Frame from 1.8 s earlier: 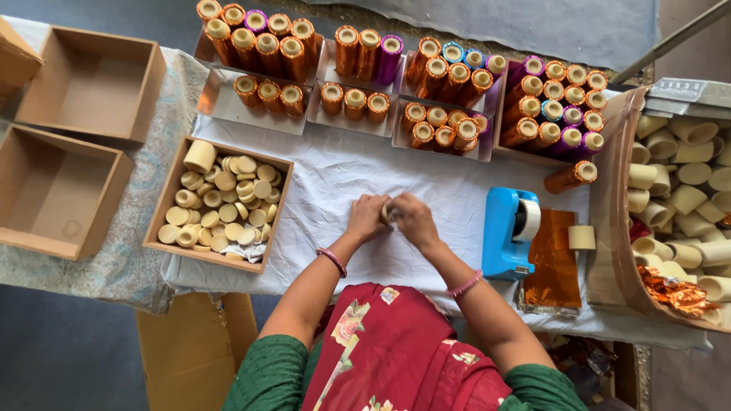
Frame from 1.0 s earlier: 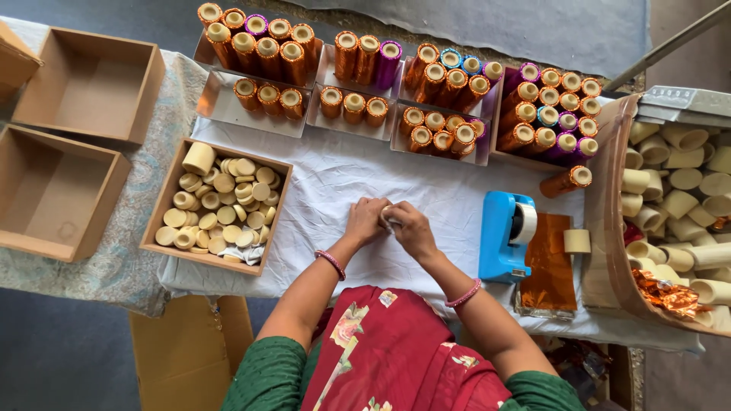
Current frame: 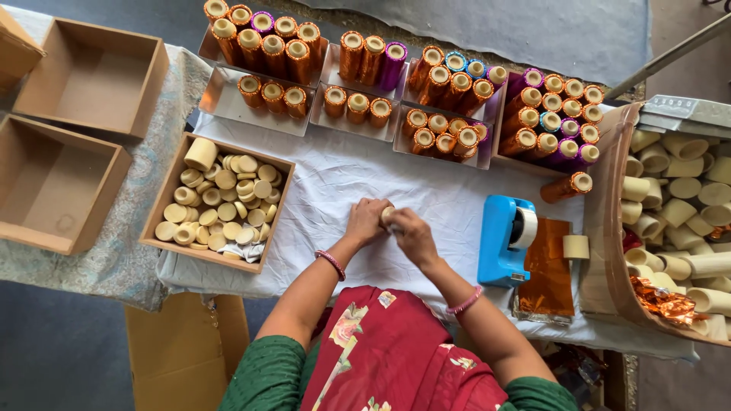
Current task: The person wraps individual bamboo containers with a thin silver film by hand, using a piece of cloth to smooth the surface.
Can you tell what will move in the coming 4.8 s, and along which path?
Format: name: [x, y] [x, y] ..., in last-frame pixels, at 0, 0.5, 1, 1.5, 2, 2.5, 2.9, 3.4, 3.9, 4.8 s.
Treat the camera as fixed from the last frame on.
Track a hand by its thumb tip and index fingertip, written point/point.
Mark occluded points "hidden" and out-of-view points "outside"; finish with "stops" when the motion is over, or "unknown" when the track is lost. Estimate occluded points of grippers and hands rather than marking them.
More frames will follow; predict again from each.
small white wiping cloth: [393, 226] [394, 222] [395, 221] [396, 219] [395, 216] [400, 219] [393, 207] [387, 226] [393, 220] [390, 219]
right hand: [395, 227]/[388, 218] [396, 220]/[389, 213] [399, 220]/[390, 211] [399, 219]/[390, 211] [397, 215]/[392, 210] [399, 207]/[394, 201] [391, 205]/[392, 202] [390, 227]/[383, 218] [397, 219]/[388, 208] [394, 213]/[388, 208]

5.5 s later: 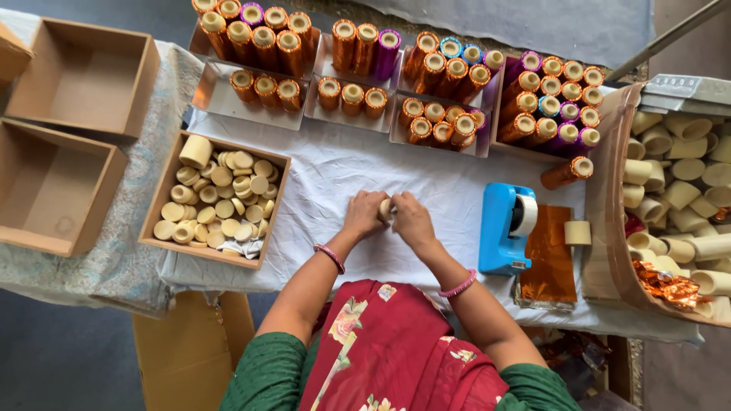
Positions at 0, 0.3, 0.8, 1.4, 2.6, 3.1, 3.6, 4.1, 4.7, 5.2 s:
short bamboo container: [385, 209] [384, 208] [386, 207] [386, 206] [393, 187] [386, 193] [396, 182] [400, 193] [402, 192] [386, 202]
small white wiping cloth: [393, 213] [390, 212] [395, 208] [393, 220] [401, 196] [392, 168] [402, 200] [401, 211] [410, 210] [397, 182]
left hand: [387, 221]/[386, 202] [385, 218]/[383, 204] [387, 221]/[386, 203] [385, 217]/[386, 200] [382, 166]/[385, 178] [384, 168]/[390, 187] [392, 167]/[386, 171] [398, 172]/[391, 175] [410, 201]/[392, 179] [383, 178]/[387, 204]
right hand: [392, 219]/[393, 206] [389, 208]/[390, 201] [396, 205]/[395, 202] [394, 217]/[395, 205] [401, 182]/[397, 172] [394, 195]/[394, 183] [403, 185]/[406, 171] [408, 189]/[404, 177] [407, 189]/[395, 189] [400, 203]/[391, 195]

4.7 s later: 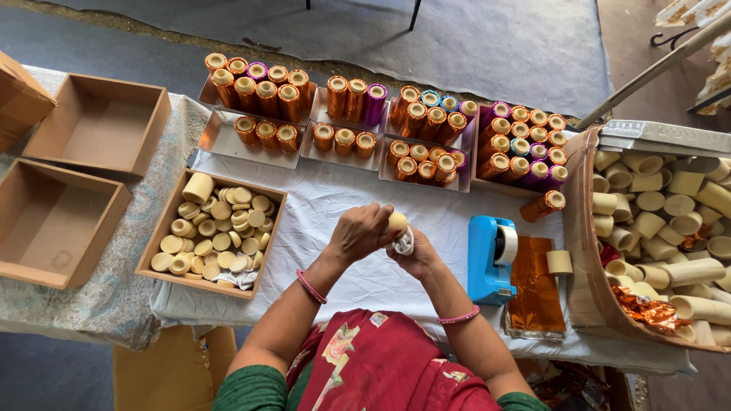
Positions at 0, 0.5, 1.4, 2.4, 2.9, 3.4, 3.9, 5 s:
short bamboo container: [395, 221] [380, 234] [391, 224] [388, 215] [387, 217] [388, 223] [389, 227] [375, 233]
small white wiping cloth: [403, 241] [390, 212] [401, 233] [397, 226] [401, 230] [395, 234] [393, 241] [394, 210]
left hand: [403, 229]/[385, 210] [378, 211]/[382, 236] [391, 208]/[380, 213] [381, 201]/[383, 209] [388, 210]/[377, 210] [388, 213]/[384, 211] [381, 211]/[380, 225] [373, 214]/[377, 236]
right hand: [401, 221]/[389, 222] [393, 232]/[384, 224] [397, 226]/[396, 215] [394, 233]/[403, 222] [407, 215]/[409, 212] [400, 218]/[393, 215] [394, 225]/[388, 212] [381, 238]/[383, 212]

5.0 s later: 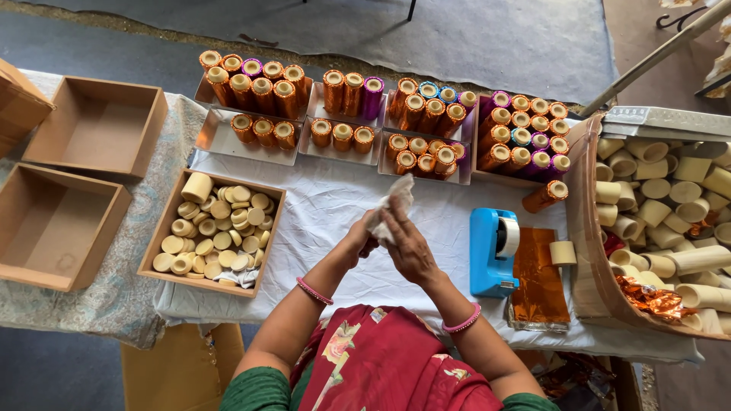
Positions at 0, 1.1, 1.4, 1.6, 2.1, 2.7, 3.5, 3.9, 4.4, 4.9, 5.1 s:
short bamboo container: [376, 231] [382, 226] [387, 224] [384, 224] [384, 224] [388, 223] [394, 213] [382, 220] [388, 227] stops
small white wiping cloth: [393, 207] [390, 215] [390, 248] [392, 240] [393, 219] [396, 248] [405, 222] [395, 229] [397, 223] [399, 234] [399, 238]
left hand: [374, 212]/[378, 233] [369, 210]/[379, 224] [382, 209]/[377, 211] [379, 206]/[378, 215] [381, 205]/[380, 217] [392, 221]/[383, 211] [397, 228]/[392, 202] [378, 201]/[374, 212] [381, 207]/[379, 215] [386, 215]/[380, 223] [389, 216]/[381, 225]
right hand: [381, 235]/[381, 210] [390, 230]/[388, 209] [389, 224]/[382, 219] [395, 227]/[394, 214] [397, 220]/[394, 210] [392, 228]/[391, 220] [413, 209]/[402, 201] [392, 229]/[392, 219] [398, 230]/[396, 220] [400, 235]/[393, 225] [400, 233]/[393, 226]

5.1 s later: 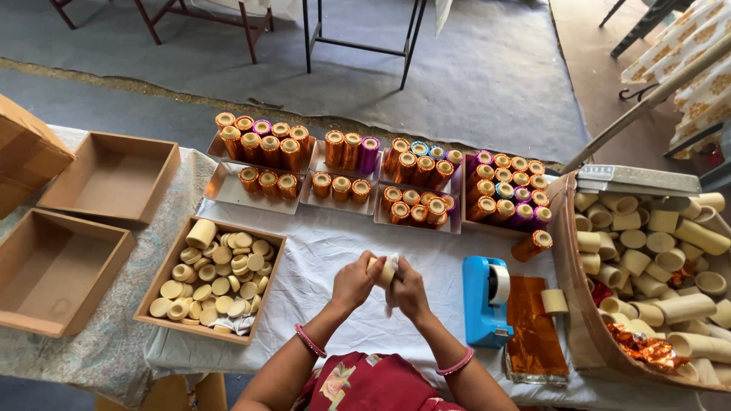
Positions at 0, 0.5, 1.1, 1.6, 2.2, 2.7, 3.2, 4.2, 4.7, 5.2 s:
small white wiping cloth: [393, 281] [395, 277] [402, 259] [393, 274] [393, 275] [396, 271] [394, 275] [389, 290] [395, 280] [397, 286]
left hand: [384, 259]/[375, 269] [393, 268]/[380, 249] [384, 252]/[384, 254] [371, 247]/[372, 252] [372, 245]/[372, 253] [379, 253]/[379, 260] [381, 255]/[376, 261] [374, 250]/[369, 257] [380, 255]/[375, 258] [385, 260]/[378, 258]
right hand: [394, 276]/[387, 269] [410, 257]/[391, 255] [396, 269]/[390, 253] [384, 285]/[381, 258] [380, 280]/[384, 266] [393, 274]/[386, 263] [395, 277]/[389, 265] [390, 286]/[382, 275] [391, 272]/[384, 265] [391, 272]/[386, 264]

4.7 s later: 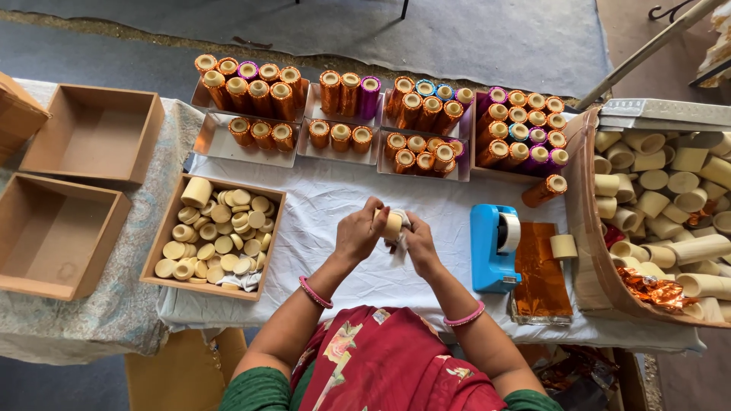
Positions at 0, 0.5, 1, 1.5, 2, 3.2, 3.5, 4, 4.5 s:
short bamboo container: [391, 224] [393, 224] [381, 221] [390, 221] [384, 226] [402, 223] [405, 220] [400, 218] [390, 224]
small white wiping cloth: [401, 234] [403, 240] [394, 225] [402, 209] [390, 212] [408, 218] [410, 212] [410, 210] [394, 215]
left hand: [386, 208]/[380, 212] [391, 214]/[383, 212] [383, 208]/[380, 213] [396, 227]/[385, 216] [382, 214]/[378, 224] [406, 232]/[399, 227] [403, 231]/[397, 225] [398, 226]/[395, 228] [392, 223]/[393, 223]
right hand: [397, 226]/[390, 219] [397, 226]/[392, 217] [388, 233]/[398, 220] [401, 217]/[405, 198] [387, 230]/[390, 216] [417, 204]/[408, 209] [417, 201]/[407, 207] [411, 204]/[408, 206] [395, 230]/[395, 216]

